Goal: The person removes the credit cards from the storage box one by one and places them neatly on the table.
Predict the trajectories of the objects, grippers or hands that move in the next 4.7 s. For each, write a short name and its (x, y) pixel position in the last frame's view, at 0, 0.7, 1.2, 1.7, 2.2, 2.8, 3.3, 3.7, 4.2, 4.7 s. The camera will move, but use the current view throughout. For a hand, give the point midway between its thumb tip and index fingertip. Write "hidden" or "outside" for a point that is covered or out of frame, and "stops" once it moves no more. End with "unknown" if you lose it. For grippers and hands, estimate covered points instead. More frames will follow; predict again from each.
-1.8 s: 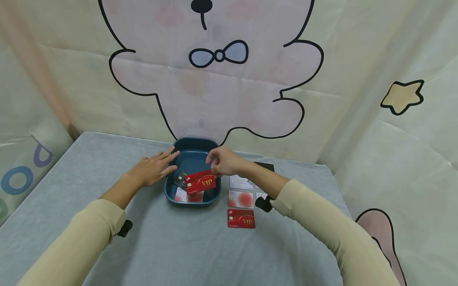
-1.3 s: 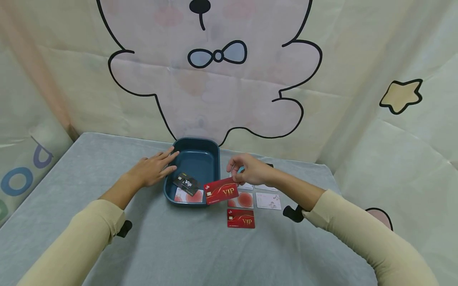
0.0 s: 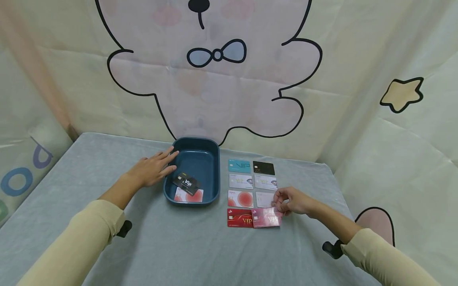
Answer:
right hand: (279, 207) (284, 212) (281, 198) (245, 166) (213, 160) (199, 174) (196, 177) (194, 176) (197, 173) (198, 171)

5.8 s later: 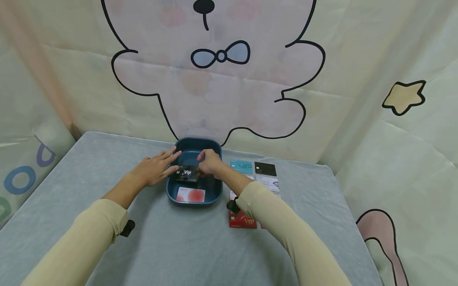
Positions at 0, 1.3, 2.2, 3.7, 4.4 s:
black VIP card: (186, 173) (224, 206) (244, 244) stops
right hand: (200, 164) (239, 197) (258, 234) (224, 175) (206, 178)

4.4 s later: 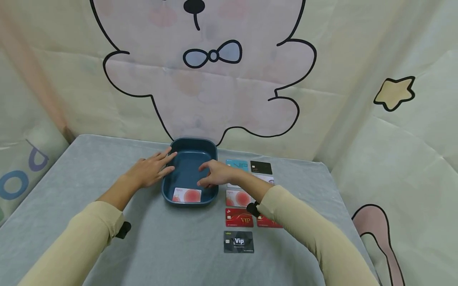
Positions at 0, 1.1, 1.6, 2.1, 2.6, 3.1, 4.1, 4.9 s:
right hand: (201, 178) (192, 181) (191, 183) (190, 182) (189, 188) (186, 191) (185, 186) (187, 191)

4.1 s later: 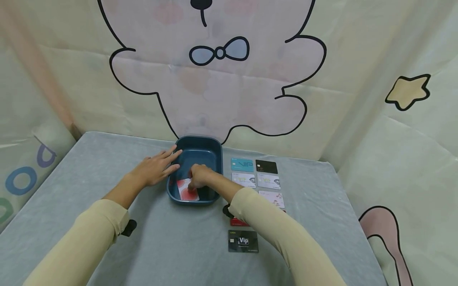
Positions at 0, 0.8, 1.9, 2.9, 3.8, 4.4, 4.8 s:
white card with red circles: (188, 190) (191, 191) (190, 190) (201, 173) (249, 194) (268, 226) (277, 234)
right hand: (190, 185) (192, 190) (193, 186) (208, 166) (247, 183) (263, 216) (272, 226)

